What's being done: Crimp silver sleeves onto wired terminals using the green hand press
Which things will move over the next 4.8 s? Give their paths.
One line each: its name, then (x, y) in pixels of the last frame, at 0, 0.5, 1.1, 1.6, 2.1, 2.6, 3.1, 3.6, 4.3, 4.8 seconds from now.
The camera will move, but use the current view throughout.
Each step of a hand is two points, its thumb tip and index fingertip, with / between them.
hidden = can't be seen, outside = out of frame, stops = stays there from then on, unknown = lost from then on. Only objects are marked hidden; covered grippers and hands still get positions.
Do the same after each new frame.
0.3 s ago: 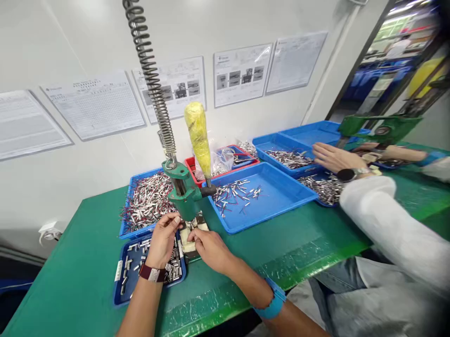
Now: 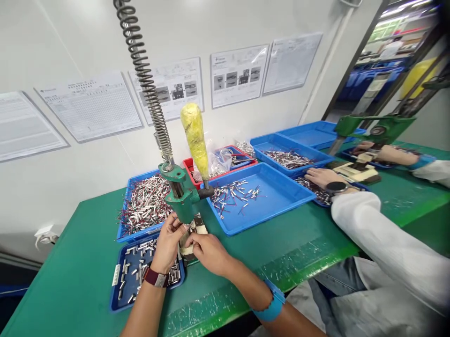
yellow-wrapped press lever: (195, 139) (195, 139) (215, 158) (195, 137) stops
wired terminal: hidden hidden hidden hidden (225, 192) (221, 202) (190, 236) (190, 236) (189, 237) (192, 232)
silver sleeve: hidden hidden hidden hidden hidden hidden hidden (177, 222) (186, 226) (189, 227)
left hand: (189, 223)/(187, 213) (190, 225)/(188, 217) (190, 228)/(192, 220) (189, 225)/(189, 214) (190, 223)/(191, 217) (161, 240)/(166, 240) (170, 238)/(171, 239) (175, 220)/(173, 216) (191, 224)/(189, 213) (191, 229)/(189, 216)
right hand: (196, 245)/(186, 247) (203, 223)/(194, 225) (229, 130)/(200, 152) (226, 218)/(220, 216) (227, 194)/(226, 194) (223, 203)/(220, 202) (196, 236)/(187, 237) (197, 243)/(187, 247) (196, 251)/(187, 253) (191, 95)/(183, 118)

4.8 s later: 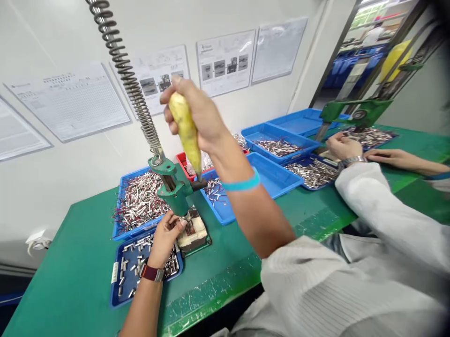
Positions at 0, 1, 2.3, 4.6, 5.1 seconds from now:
wired terminal: hidden (234, 195) (187, 227) hidden hidden
left hand: (187, 222)/(185, 211) (147, 207)/(136, 198) (177, 217)/(176, 213) (156, 240)/(158, 236) (161, 242)/(166, 239)
right hand: (176, 85)/(168, 110) (238, 199)/(235, 200) (194, 238)/(184, 242) (253, 181)/(250, 177) (225, 184)/(219, 182)

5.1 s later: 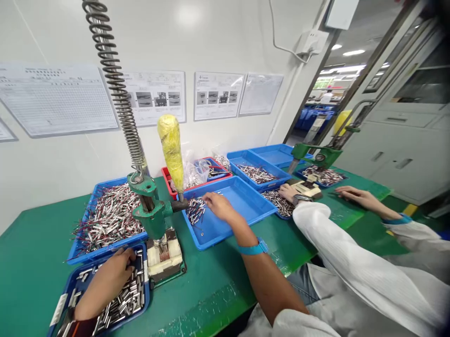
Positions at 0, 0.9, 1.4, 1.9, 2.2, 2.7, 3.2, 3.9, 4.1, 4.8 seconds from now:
wired terminal: (204, 199) (182, 225) (161, 247) (162, 254) (162, 253) (156, 254) (154, 255) hidden hidden hidden
silver sleeve: hidden (146, 238) (147, 240) (154, 248) (155, 248) (157, 246) (156, 247) hidden hidden hidden
left hand: (127, 266)/(134, 262) (148, 235)/(148, 237) (145, 237)/(144, 238) (157, 244)/(153, 236) (159, 247)/(153, 239) (160, 251)/(158, 234) (159, 250)/(158, 240) (120, 264)/(127, 263) (121, 267)/(132, 261) (129, 265)/(132, 264)
right hand: (207, 204)/(201, 201) (186, 226)/(185, 228) (166, 259)/(156, 261) (165, 265)/(157, 269) (162, 270)/(159, 273) (163, 114)/(153, 120) unknown

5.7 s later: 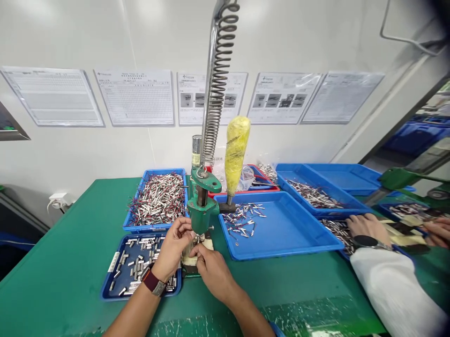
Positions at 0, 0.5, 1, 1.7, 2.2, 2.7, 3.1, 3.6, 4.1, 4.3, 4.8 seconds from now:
yellow-wrapped press lever: (236, 153) (236, 153) (236, 153) (236, 153) (236, 153) (236, 153) (236, 153) (236, 153) (236, 153) (236, 153) (269, 180)
wired terminal: hidden hidden hidden hidden (244, 221) (254, 216) (198, 242) stops
silver sleeve: hidden hidden hidden hidden hidden hidden (188, 235) (192, 232) (197, 237) stops
left hand: (196, 231)/(193, 223) (201, 233)/(197, 227) (201, 242)/(199, 223) (200, 238)/(203, 232) (165, 211)/(167, 207) (168, 245)/(174, 245) (188, 234)/(188, 234) (195, 231)/(193, 223) (201, 235)/(201, 224) (200, 238)/(200, 222) (201, 240)/(201, 230)
right hand: (201, 260)/(190, 258) (197, 260)/(189, 258) (250, 138)/(246, 130) (242, 210)/(240, 213) (244, 226)/(242, 226) (250, 216)/(250, 215) (202, 248)/(194, 246) (201, 259)/(190, 260) (197, 263)/(187, 261) (221, 229)/(215, 227) (316, 155)/(267, 177)

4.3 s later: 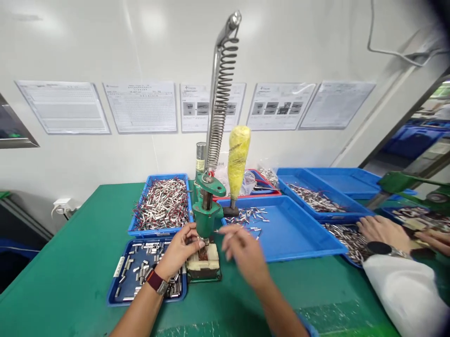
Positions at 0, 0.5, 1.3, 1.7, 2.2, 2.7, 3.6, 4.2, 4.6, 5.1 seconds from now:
yellow-wrapped press lever: (238, 160) (270, 183) (238, 158) (238, 158) (238, 158) (238, 158) (238, 158) (238, 158) (238, 158) (273, 181)
wired terminal: hidden hidden hidden (259, 218) (264, 211) (204, 246) (201, 246) (201, 247) stops
silver sleeve: hidden hidden hidden hidden hidden hidden (193, 232) (202, 240) stops
left hand: (205, 241)/(205, 226) (206, 243)/(206, 233) (168, 208)/(160, 199) (174, 242)/(179, 242) (174, 244)/(178, 242) (169, 248)/(172, 248) (196, 233)/(196, 229) (205, 235)/(202, 225) (206, 243)/(205, 228) (204, 242)/(205, 231)
right hand: (226, 231)/(219, 230) (309, 160)/(268, 180) (258, 229)/(254, 227) (260, 222)/(255, 221) (262, 211)/(260, 208) (208, 251)/(200, 251) (207, 262)/(194, 260) (203, 262)/(193, 260) (254, 171)/(249, 164) (296, 165)/(255, 167)

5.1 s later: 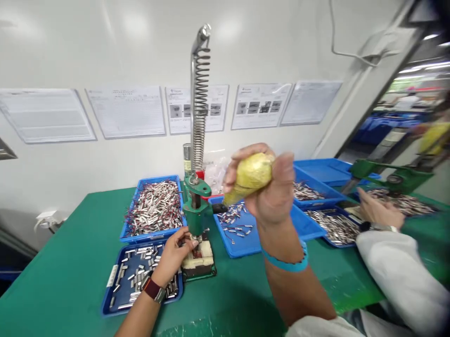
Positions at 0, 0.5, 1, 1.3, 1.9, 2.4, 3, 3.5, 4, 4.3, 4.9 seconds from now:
yellow-wrapped press lever: (250, 176) (221, 158) (221, 158) (221, 158) (221, 158) (221, 158) (221, 158) (221, 158) (249, 177) (218, 156) (218, 156)
wired terminal: hidden hidden (246, 214) (246, 206) (202, 251) (195, 246) (196, 244) (195, 245) (196, 244) (198, 243) hidden
silver sleeve: hidden hidden hidden hidden (170, 235) (178, 232) (193, 238) (193, 238) (196, 239) (195, 238) hidden
left hand: (196, 239)/(197, 229) (197, 233)/(198, 226) (138, 255)/(139, 250) (153, 258)/(154, 255) (169, 233)/(171, 229) (179, 228)/(179, 227) (197, 235)/(196, 226) (197, 238)/(197, 226) (197, 239)/(198, 230) (197, 237)/(199, 228) (171, 227)/(171, 229)
right hand: (266, 160)/(234, 164) (248, 225)/(245, 223) (246, 216)/(246, 218) (246, 209)/(242, 206) (205, 253)/(197, 247) (199, 255)/(190, 257) (201, 259)/(190, 257) (236, 194)/(233, 187) (279, 161)/(240, 168) (238, 209)/(236, 211) (245, 223)/(241, 223)

